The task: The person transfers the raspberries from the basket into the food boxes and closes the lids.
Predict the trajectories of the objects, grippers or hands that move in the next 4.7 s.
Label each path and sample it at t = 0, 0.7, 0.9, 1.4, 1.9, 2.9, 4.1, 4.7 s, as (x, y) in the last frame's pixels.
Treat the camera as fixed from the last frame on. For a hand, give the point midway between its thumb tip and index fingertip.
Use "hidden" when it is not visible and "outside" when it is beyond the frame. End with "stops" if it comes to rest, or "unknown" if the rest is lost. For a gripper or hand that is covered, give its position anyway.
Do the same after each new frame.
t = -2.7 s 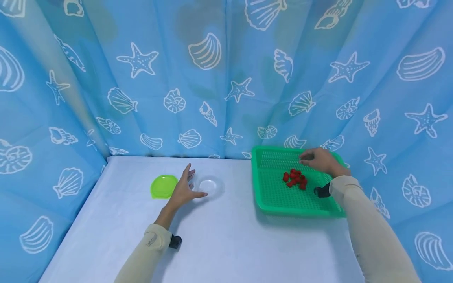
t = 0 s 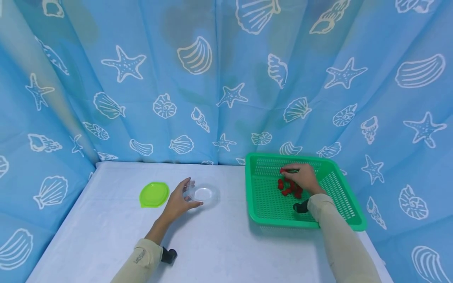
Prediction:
red raspberry: (282, 171) (264, 159) (252, 155) (220, 157) (201, 173) (194, 191) (197, 196) (197, 196)
right hand: (283, 170) (266, 159) (255, 156) (225, 156) (206, 171) (197, 189) (223, 159) (281, 164)

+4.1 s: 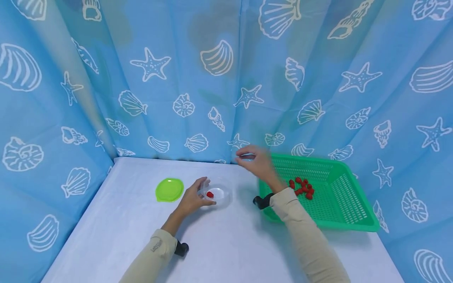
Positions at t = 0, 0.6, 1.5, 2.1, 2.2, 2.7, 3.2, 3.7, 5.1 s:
red raspberry: (298, 180) (298, 180) (298, 179) (298, 178) (298, 176) (294, 163) (282, 157) (258, 156) (215, 185)
right hand: (239, 157) (294, 165) (297, 178) (298, 176) (298, 174) (294, 163) (283, 157) (263, 157) (218, 183)

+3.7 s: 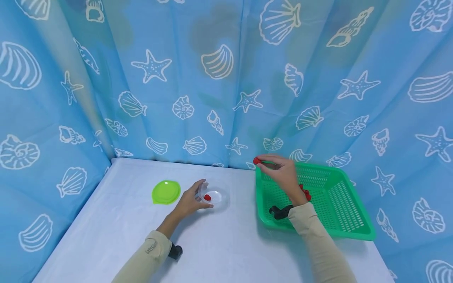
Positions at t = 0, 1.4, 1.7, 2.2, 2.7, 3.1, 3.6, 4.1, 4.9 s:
red raspberry: (256, 160) (212, 189) (209, 188) (206, 188) (205, 192) stops
right hand: (261, 161) (216, 186) (213, 186) (209, 187) (208, 190) (211, 187) (243, 162) (287, 162) (303, 183)

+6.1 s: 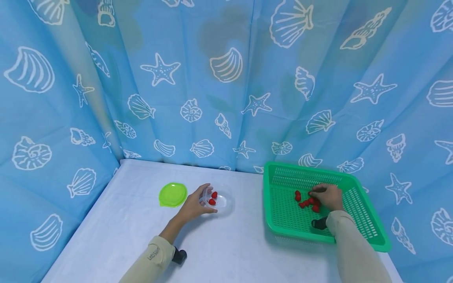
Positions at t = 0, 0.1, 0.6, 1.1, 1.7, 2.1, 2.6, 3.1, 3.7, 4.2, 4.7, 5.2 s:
red raspberry: (310, 193) (310, 192) (311, 180) (299, 171) (262, 170) (256, 169) (231, 176) (224, 191) (217, 196) (212, 197) stops
right hand: (311, 189) (312, 188) (311, 179) (299, 169) (265, 170) (257, 169) (234, 175) (226, 188) (221, 194) (214, 193) (219, 186) (265, 165)

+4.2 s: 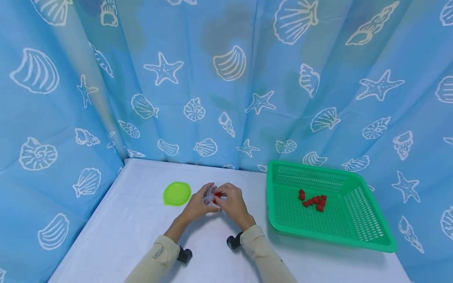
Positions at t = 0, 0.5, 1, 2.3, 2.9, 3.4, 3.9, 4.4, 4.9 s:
red raspberry: (302, 195) (302, 195) hidden (302, 195) (301, 191) (301, 179) (294, 172) (282, 170) (257, 172)
right hand: (218, 192) (222, 185) (269, 164) (303, 192) (301, 188) (300, 177) (294, 172) (282, 170) (259, 172)

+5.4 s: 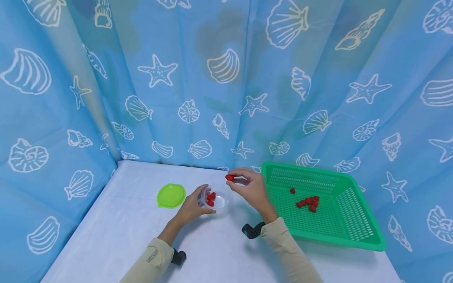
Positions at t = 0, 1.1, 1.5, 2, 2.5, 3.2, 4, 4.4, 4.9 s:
red raspberry: (229, 178) (215, 192) (215, 191) (216, 194) (217, 194) (223, 199) stops
right hand: (231, 177) (218, 188) (217, 189) (217, 191) (218, 192) (234, 173) (302, 177) (314, 190) (314, 193)

